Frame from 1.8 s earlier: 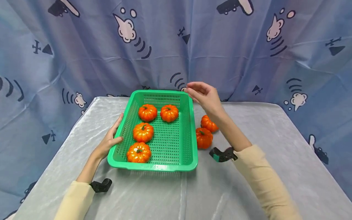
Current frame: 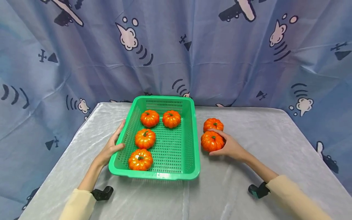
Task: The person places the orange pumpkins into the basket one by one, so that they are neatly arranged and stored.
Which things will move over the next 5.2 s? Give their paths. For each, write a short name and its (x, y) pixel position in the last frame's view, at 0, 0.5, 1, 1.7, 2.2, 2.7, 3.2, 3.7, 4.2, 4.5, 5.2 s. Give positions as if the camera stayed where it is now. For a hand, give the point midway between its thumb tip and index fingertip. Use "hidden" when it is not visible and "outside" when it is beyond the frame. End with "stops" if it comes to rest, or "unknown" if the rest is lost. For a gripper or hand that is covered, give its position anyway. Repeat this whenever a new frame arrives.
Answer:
small orange pumpkin: (212, 141) (215, 127) (191, 121) (170, 126) (165, 135) (164, 141) (166, 140) (168, 138) stops
right hand: (214, 141) (217, 128) (194, 121) (172, 126) (168, 134) (168, 140) (173, 141) (176, 140) (179, 138) (180, 136) (240, 125)

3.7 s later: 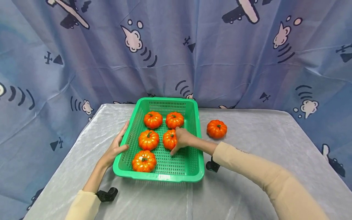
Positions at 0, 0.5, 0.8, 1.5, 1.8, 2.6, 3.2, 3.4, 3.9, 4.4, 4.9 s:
small orange pumpkin: (217, 130) (217, 130) (217, 130) (217, 130) (217, 130) (217, 130) (220, 129) (217, 128) (216, 123) (221, 116) (213, 121)
right hand: (179, 142) (182, 139) (183, 138) (244, 127) (257, 132) (236, 128) (222, 126) (219, 126) (215, 124) (219, 118) (210, 121)

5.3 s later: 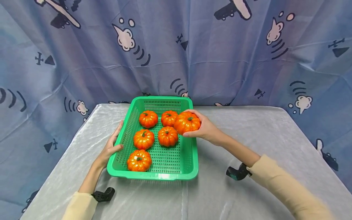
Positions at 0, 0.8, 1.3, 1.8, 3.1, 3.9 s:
small orange pumpkin: (187, 124) (168, 137) (165, 145) (164, 154) (167, 161) (168, 163)
right hand: (189, 124) (170, 137) (167, 147) (168, 156) (173, 162) (175, 163)

